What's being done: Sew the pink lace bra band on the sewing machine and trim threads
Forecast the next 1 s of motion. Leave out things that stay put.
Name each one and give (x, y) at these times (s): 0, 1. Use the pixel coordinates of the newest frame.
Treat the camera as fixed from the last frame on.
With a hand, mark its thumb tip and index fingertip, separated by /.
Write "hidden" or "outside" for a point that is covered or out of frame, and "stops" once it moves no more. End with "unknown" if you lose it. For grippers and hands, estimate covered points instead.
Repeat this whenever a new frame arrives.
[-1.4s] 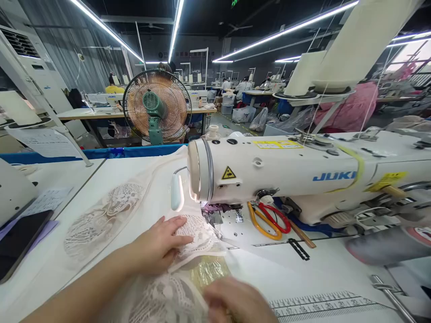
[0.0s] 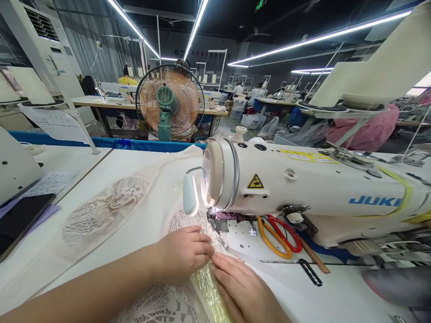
pink lace bra: (178, 289) (177, 267)
left hand: (200, 269)/(213, 264) (198, 242)/(212, 239)

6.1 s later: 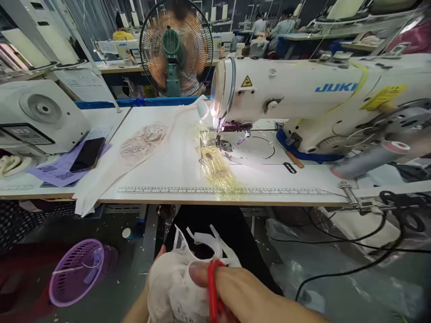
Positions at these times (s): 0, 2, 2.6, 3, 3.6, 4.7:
pink lace bra: (181, 285) (189, 245) (207, 252) (198, 240) (214, 243) (236, 239)
red and orange handled scissors: (215, 292) (221, 241) (238, 241) (233, 234) (250, 233) hidden
left hand: (201, 293)/(208, 276) (118, 226)/(114, 213) (201, 237)/(192, 240) unknown
right hand: (217, 313)/(195, 286) (232, 249)/(228, 241) (234, 256)/(244, 242) (242, 240)/(236, 234) (256, 242)/(244, 228) unknown

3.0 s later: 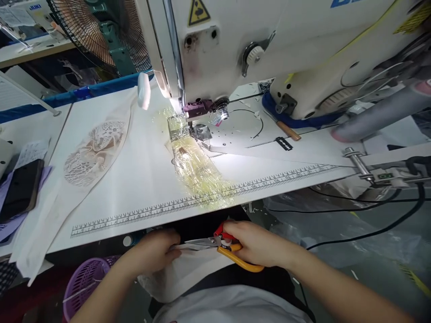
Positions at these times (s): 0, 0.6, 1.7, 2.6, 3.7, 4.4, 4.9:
pink lace bra: (187, 267) (207, 268) (230, 266) (227, 275) (226, 272) (221, 266) (223, 262)
red and orange handled scissors: (228, 246) (247, 242) hidden (257, 242) (245, 244) (252, 239) (277, 239)
right hand: (239, 250)/(230, 246) (255, 251)/(239, 237) unknown

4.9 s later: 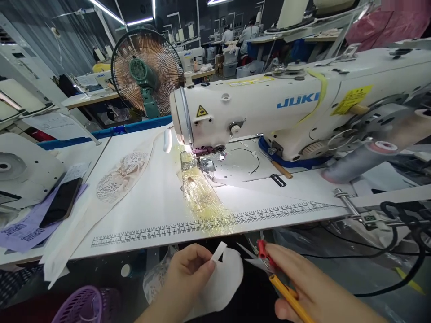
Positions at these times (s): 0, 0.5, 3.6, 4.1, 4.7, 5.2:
pink lace bra: (219, 283) (220, 291) outside (208, 304) (218, 278) (224, 275)
red and orange handled scissors: (271, 269) (256, 290) hidden hidden (307, 301) (309, 304)
left hand: (217, 263)/(213, 266) (223, 269)/(217, 272) (181, 321)/(194, 307) (174, 308)/(182, 307) (183, 282)/(187, 285) (190, 281)/(192, 288)
right hand: (267, 308)/(273, 282) outside/(276, 309) unknown

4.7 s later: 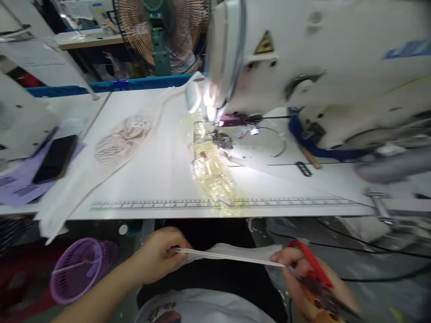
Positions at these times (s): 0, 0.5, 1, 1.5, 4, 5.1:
pink lace bra: (222, 254) (230, 253) (203, 268) (201, 272) (191, 319) (200, 318)
red and orange handled scissors: (317, 287) (321, 291) (223, 274) (218, 270) (251, 300) (217, 291)
left hand: (185, 253)/(188, 256) (193, 254)/(194, 260) (196, 270)/(201, 273) (192, 267)/(191, 274) (157, 296)/(167, 301) (181, 312)/(186, 309)
right hand: (282, 264)/(295, 276) (290, 262)/(303, 271) (231, 281)/(222, 270) (204, 273)/(222, 271) (225, 305)/(232, 307) (205, 292)/(207, 290)

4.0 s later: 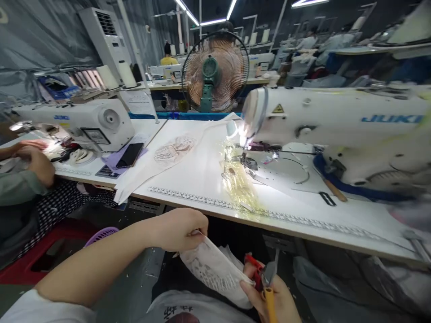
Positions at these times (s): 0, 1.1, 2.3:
pink lace bra: (214, 269) (224, 259) (228, 244)
red and orange handled scissors: (263, 281) (237, 250) (258, 225)
left hand: (196, 238)/(202, 244) (212, 250)/(215, 248) (228, 229)/(225, 237)
right hand: (240, 277)/(246, 285) (228, 250)/(230, 248) (231, 232)/(239, 230)

